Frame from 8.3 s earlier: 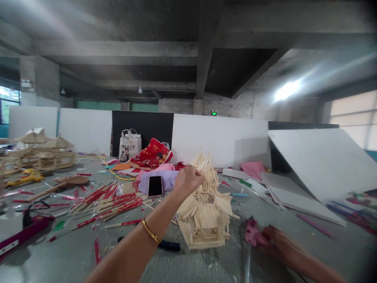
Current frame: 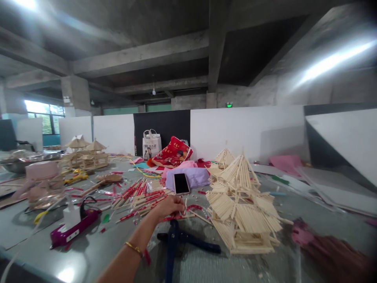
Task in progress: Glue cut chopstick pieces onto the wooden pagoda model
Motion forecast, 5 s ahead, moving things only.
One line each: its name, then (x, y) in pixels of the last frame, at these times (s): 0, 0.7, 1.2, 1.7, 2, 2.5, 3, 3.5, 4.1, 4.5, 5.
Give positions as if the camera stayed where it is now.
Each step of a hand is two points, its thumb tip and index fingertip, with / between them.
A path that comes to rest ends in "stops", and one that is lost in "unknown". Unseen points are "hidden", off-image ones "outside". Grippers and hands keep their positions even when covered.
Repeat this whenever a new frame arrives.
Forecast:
short cut chopstick piece: (185, 206) (182, 206) (230, 188) hidden hidden hidden hidden hidden hidden hidden hidden
left hand: (184, 208)/(184, 211) (181, 202)/(180, 205) (229, 186)/(227, 191) (236, 184)/(235, 186) (238, 185)/(236, 184) stops

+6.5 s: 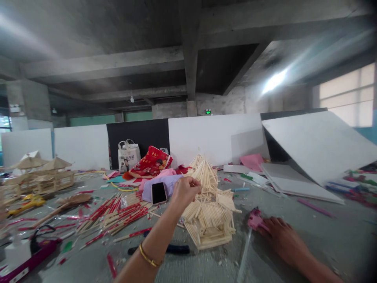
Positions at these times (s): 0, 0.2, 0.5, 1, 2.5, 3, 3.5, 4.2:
short cut chopstick piece: hidden hidden hidden (202, 191) (201, 191) (201, 190) (201, 193) (174, 224)
left hand: (200, 188)/(200, 187) (200, 188)/(200, 187) (200, 188)/(200, 187) (201, 188)/(200, 187) (200, 189)/(200, 184) (199, 189)/(200, 185) (190, 186)/(189, 184) (165, 220)/(168, 211)
right hand: (261, 228)/(262, 227) (261, 228)/(262, 227) (262, 228)/(259, 218) (203, 199)/(201, 207) (201, 192)/(197, 192) (202, 191)/(199, 192) (201, 195)/(200, 198) (177, 230)/(179, 241)

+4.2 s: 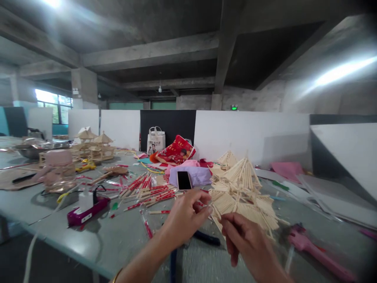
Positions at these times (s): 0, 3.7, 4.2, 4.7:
dark blue cutting pliers: (196, 235) hidden (182, 237) (179, 228)
short cut chopstick piece: (216, 214) (175, 220) (167, 224) hidden
left hand: (210, 208)/(211, 200) (169, 225)/(171, 220) (166, 227)/(171, 216) unknown

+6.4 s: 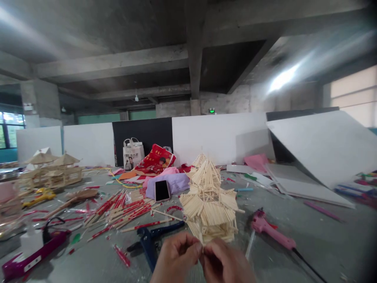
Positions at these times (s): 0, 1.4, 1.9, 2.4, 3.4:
short cut chopstick piece: (201, 238) (201, 189) stops
left hand: (202, 243)/(199, 254) (202, 182)/(200, 186) (203, 182)/(201, 185) stops
right hand: (205, 254)/(203, 260) (206, 201)/(206, 206) unknown

